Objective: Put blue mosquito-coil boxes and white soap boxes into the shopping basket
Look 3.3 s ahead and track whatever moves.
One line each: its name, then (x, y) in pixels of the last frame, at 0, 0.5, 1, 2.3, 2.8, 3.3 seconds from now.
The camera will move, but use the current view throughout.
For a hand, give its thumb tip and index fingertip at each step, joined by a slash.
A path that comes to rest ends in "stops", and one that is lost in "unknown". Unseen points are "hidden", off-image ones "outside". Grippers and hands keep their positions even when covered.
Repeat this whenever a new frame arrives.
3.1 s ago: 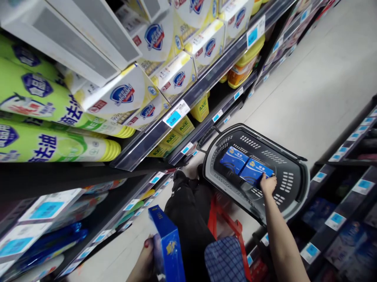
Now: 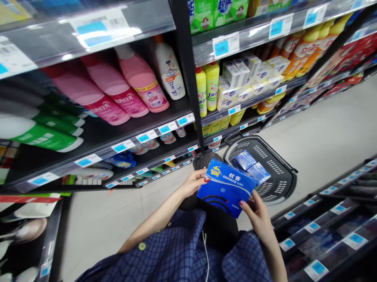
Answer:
blue mosquito-coil box: (227, 188) (250, 166) (247, 162) stops
left hand: (211, 180)/(214, 176) (224, 161)/(221, 153) (221, 165)/(219, 154) stops
right hand: (240, 200)/(241, 185) (253, 170)/(253, 173) (251, 164)/(253, 166) (242, 163)/(251, 154) (263, 176)/(268, 181) (256, 162)/(262, 160)

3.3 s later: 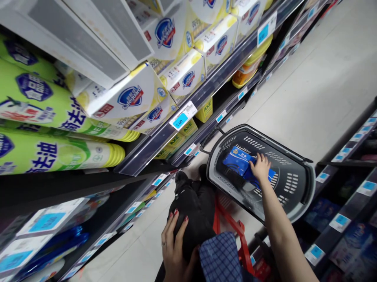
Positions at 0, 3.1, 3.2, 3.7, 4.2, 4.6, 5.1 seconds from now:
white soap box: (115, 27) (115, 27) (115, 27) (115, 27) outside hidden hidden
white soap box: (71, 43) (71, 43) (71, 43) (71, 43) (64, 23) hidden hidden
left hand: (195, 241)/(185, 218) (200, 232)/(191, 204) (199, 234)/(190, 205) (190, 244)/(185, 214) (186, 241)/(181, 214) unknown
right hand: (251, 161)/(258, 155) outside/(202, 270) outside unknown

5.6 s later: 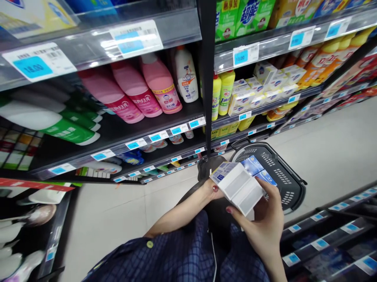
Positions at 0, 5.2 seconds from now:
white soap box: (247, 196) (255, 161)
right hand: (229, 203)/(253, 179) (261, 168)/(259, 170)

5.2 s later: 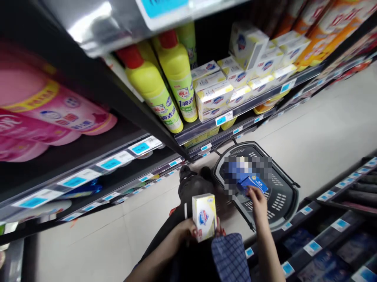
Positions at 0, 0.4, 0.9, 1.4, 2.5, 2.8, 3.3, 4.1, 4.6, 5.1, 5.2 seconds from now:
white soap box: hidden outside hidden outside (233, 170) stops
right hand: (250, 189)/(248, 187) outside/(212, 256) unknown

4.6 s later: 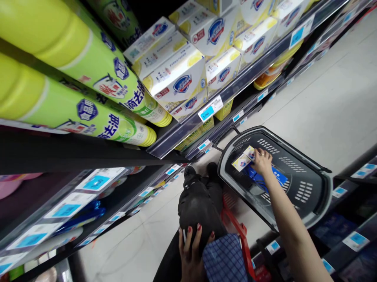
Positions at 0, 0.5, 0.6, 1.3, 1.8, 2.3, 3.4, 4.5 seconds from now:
white soap box: (177, 80) (177, 80) (177, 80) (177, 80) (177, 80) (177, 80) (177, 80) (181, 68)
left hand: (209, 251)/(212, 233) (208, 248)/(213, 232) (208, 249)/(213, 232) (209, 250)/(212, 235) (210, 252)/(211, 234) (217, 254)/(211, 235) (205, 249)/(212, 234) (217, 253)/(209, 231)
right hand: (252, 163)/(252, 151) (235, 165)/(231, 167) (235, 165)/(231, 167) (236, 166)/(231, 167) (260, 165)/(263, 154) (241, 167)/(253, 169) (233, 162)/(248, 166) (160, 97)/(209, 35)

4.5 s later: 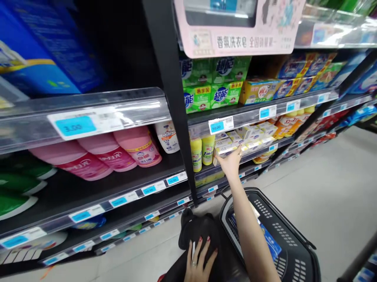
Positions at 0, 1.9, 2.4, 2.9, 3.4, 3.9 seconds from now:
white soap box: (227, 149) outside (254, 244) (247, 229) stops
left hand: (220, 273)/(216, 249) outside (213, 268)/(209, 238) stops
right hand: (216, 155)/(239, 145) outside (255, 254)/(260, 243) (247, 237)/(252, 230) stops

